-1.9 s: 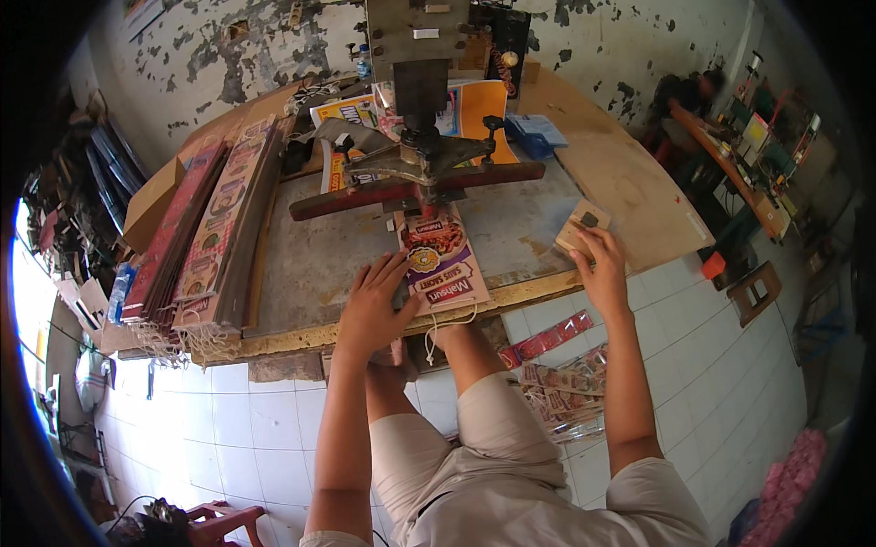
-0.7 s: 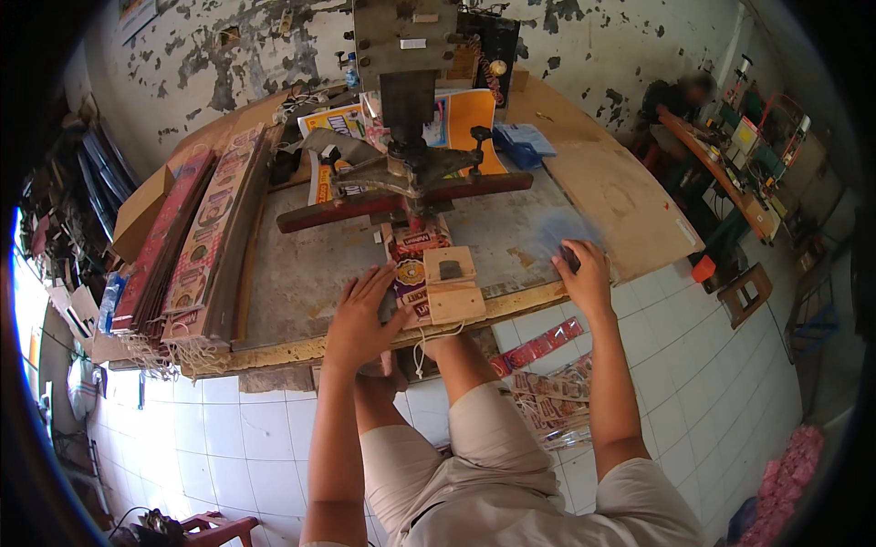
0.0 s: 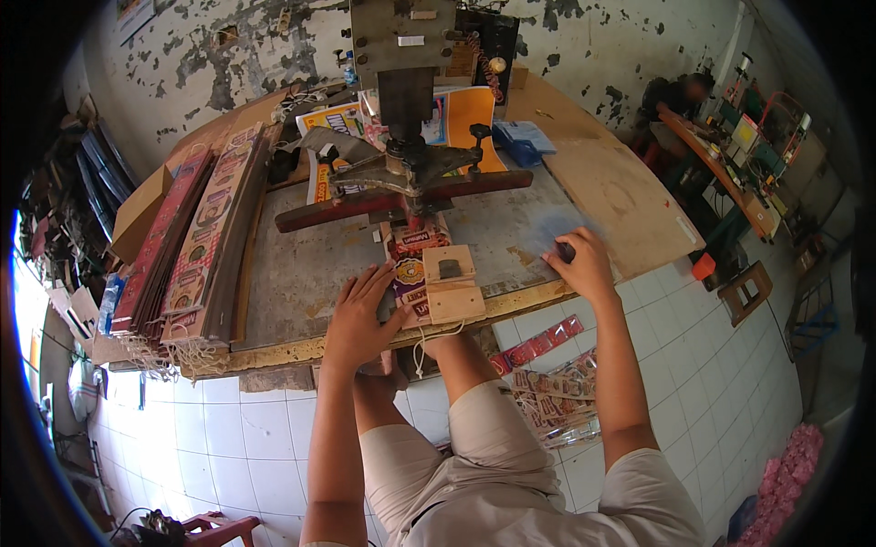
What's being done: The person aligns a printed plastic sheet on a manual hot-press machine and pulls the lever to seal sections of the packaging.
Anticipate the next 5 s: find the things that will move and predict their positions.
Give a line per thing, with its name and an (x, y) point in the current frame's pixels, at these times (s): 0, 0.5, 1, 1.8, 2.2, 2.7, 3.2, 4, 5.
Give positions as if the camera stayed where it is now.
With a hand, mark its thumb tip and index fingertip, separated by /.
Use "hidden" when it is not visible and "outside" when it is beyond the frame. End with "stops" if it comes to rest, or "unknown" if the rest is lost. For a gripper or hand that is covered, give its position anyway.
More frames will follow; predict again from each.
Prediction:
small clear plastic piece: hidden (557, 237) (562, 234) (434, 249) (442, 259) (441, 259) (447, 264) (456, 289) (443, 262)
left hand: (405, 309)/(392, 269) (404, 309)/(392, 268) (406, 309)/(393, 271) (398, 269)/(392, 242) (409, 272)/(394, 235) (408, 267)/(390, 227) (403, 269)/(405, 253) (436, 273)/(446, 268) (404, 266)/(385, 235)
right hand: (548, 256)/(560, 244) (543, 246)/(560, 244) (578, 223)/(580, 220) (482, 226)/(478, 219) (476, 246)/(490, 215) (476, 248)/(484, 218) (491, 246)/(490, 220) (493, 286)/(518, 223) (480, 252)/(484, 218)

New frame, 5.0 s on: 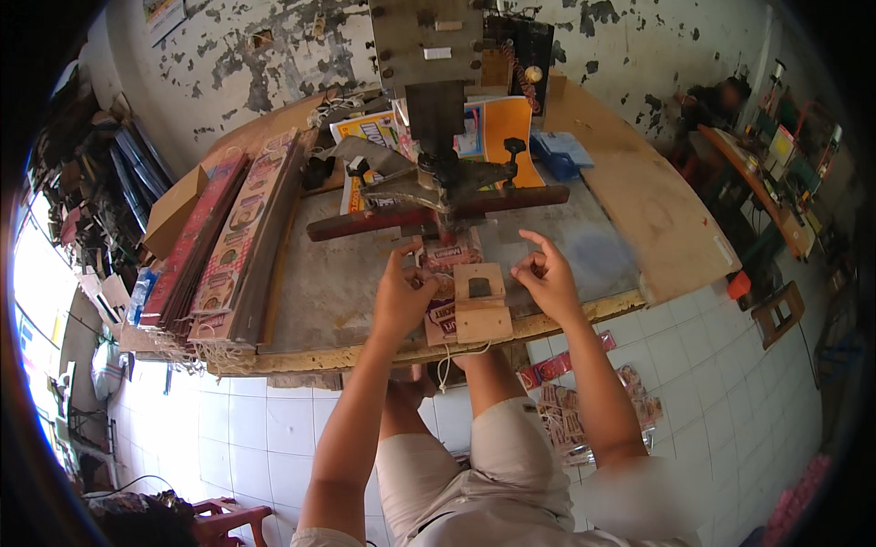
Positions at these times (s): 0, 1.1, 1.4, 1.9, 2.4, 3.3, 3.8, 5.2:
wooden block jig: (482, 302) (482, 302) (482, 302) (482, 302) (482, 304) (499, 316) (471, 310) (449, 261)
small clear plastic piece: (475, 278) (478, 287) (479, 288) (480, 288) (479, 286) (496, 295) (465, 290) hidden
left hand: (435, 280)/(418, 248) (447, 310)/(453, 285) (452, 307)/(455, 287) (451, 307)/(452, 286) (436, 334)/(431, 307) (470, 356)/(464, 318) stops
right hand: (513, 269)/(518, 234) (505, 293)/(506, 284) (505, 293)/(506, 286) (507, 292)/(507, 284) (492, 350)/(490, 325) (509, 369)/(511, 343) (492, 354)/(487, 329) (463, 286)/(461, 267)

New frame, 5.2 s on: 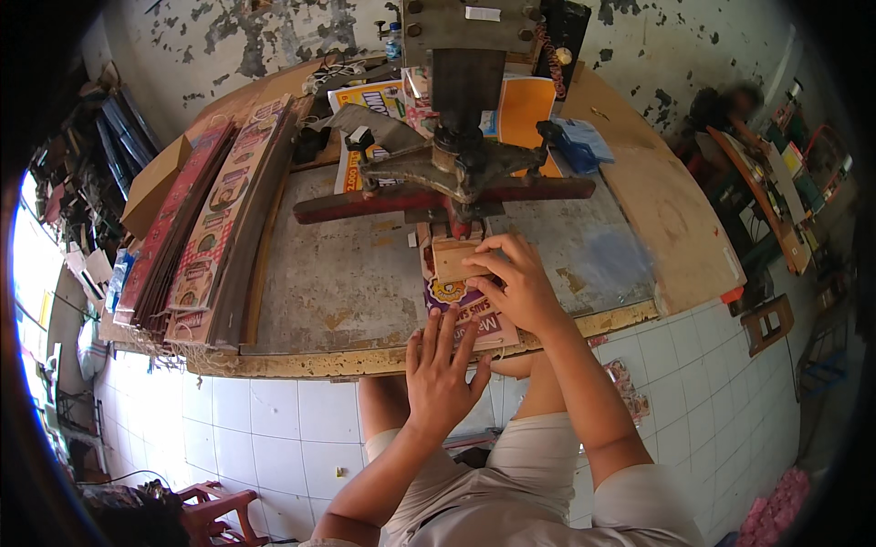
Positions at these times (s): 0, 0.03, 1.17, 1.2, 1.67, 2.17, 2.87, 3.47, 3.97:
wooden block jig: (458, 257) (458, 257) (455, 254) (456, 254) (457, 254) (456, 255) (456, 254) (464, 258) (534, 312)
left hand: (481, 358)/(473, 320) (481, 358)/(473, 320) (476, 357)/(465, 323) (476, 357)/(465, 323) (474, 357)/(466, 320) (474, 356)/(465, 320) (475, 356)/(466, 320) (483, 354)/(473, 314) (416, 379)/(398, 349)
right hand: (472, 285)/(470, 264) (472, 285)/(470, 264) (492, 270)/(490, 245) (492, 270)/(490, 245) (492, 270)/(487, 243) (492, 269)/(488, 241) (494, 265)/(493, 244) (477, 280)/(480, 254) (546, 354)/(555, 333)

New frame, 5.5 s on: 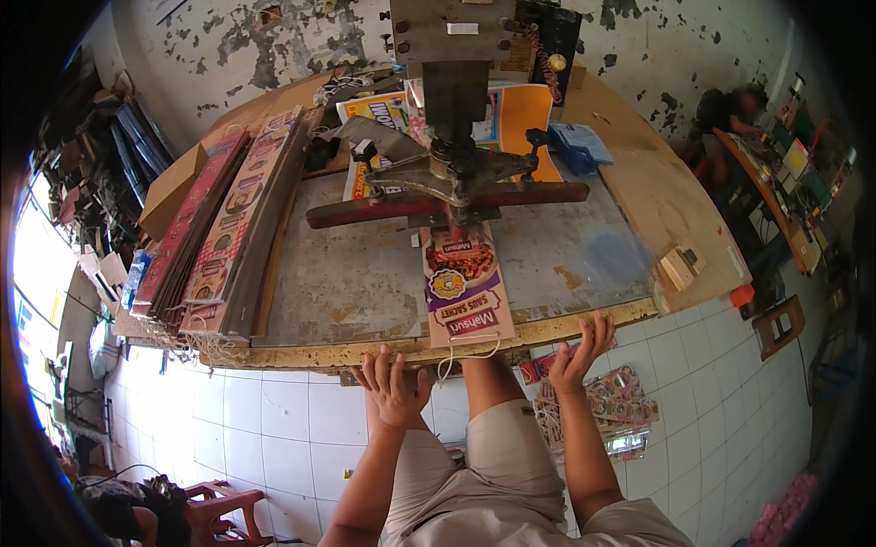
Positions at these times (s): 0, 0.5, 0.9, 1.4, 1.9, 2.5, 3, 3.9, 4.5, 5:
long printed Mahsuri hanger card: (464, 276) (464, 276) (464, 276) (464, 276) (464, 276) (464, 276) (458, 271) (451, 248) (518, 261) (593, 343)
left hand: (420, 371)/(395, 354) (419, 372)/(395, 353) (421, 370)/(399, 354) (420, 369)/(399, 354) (420, 370)/(400, 354) (420, 371)/(404, 350) (424, 370)/(412, 346) (426, 367)/(413, 338) (421, 367)/(407, 338) (418, 373)/(399, 343)
right hand: (563, 344)/(584, 319) (563, 343)/(582, 319) (564, 343)/(583, 319) (564, 343)/(583, 318) (565, 342)/(583, 318) (567, 340)/(583, 316) (470, 348)/(479, 297) (467, 347)/(472, 296) (609, 341)/(585, 314) (696, 421)/(703, 417)

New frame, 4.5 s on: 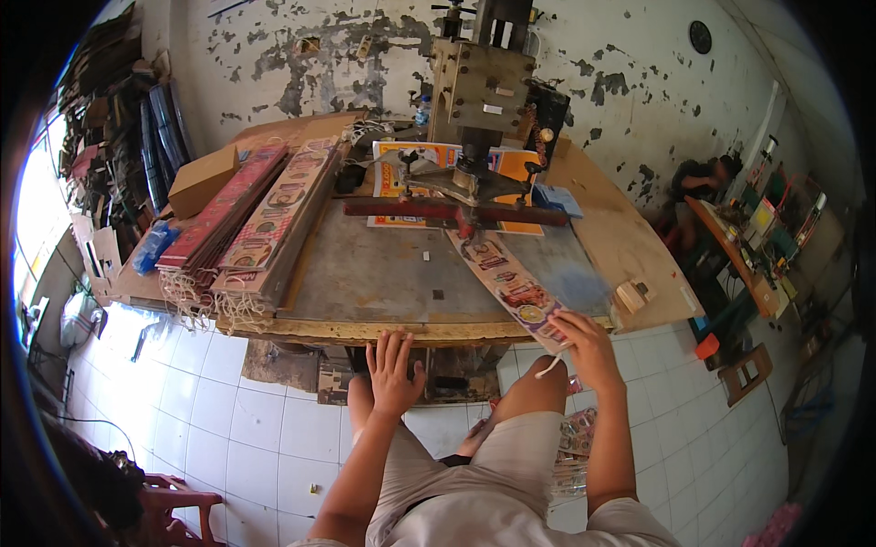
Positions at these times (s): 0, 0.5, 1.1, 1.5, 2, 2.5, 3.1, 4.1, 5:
long printed Mahsuri hanger card: (504, 275) (558, 334) (533, 386) (457, 367) (430, 377) (432, 373) (430, 373) (440, 373) (443, 372)
left hand: (415, 365)/(407, 335) (413, 368)/(402, 336) (449, 402)/(483, 359) (332, 401)/(363, 348) (321, 445)/(344, 363) (304, 429)/(334, 359) (297, 413)/(329, 350) (301, 395)/(331, 342) (324, 417)/(348, 364)
right hand: (573, 344)/(553, 319) (652, 400)/(656, 394) (705, 421)/(723, 401) (642, 365)/(653, 345) (612, 369)/(627, 351) (616, 366)/(624, 347) (617, 369)/(624, 353) (627, 370)/(635, 357) (632, 357)/(629, 348)

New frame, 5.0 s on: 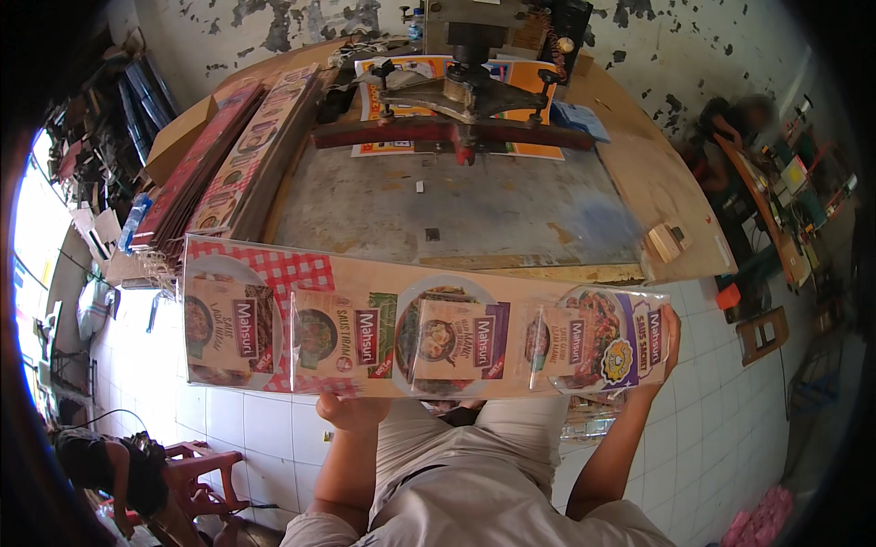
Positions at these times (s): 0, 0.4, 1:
left hand: (300, 397)/(320, 335) (317, 411)/(332, 331) (313, 398)/(340, 334)

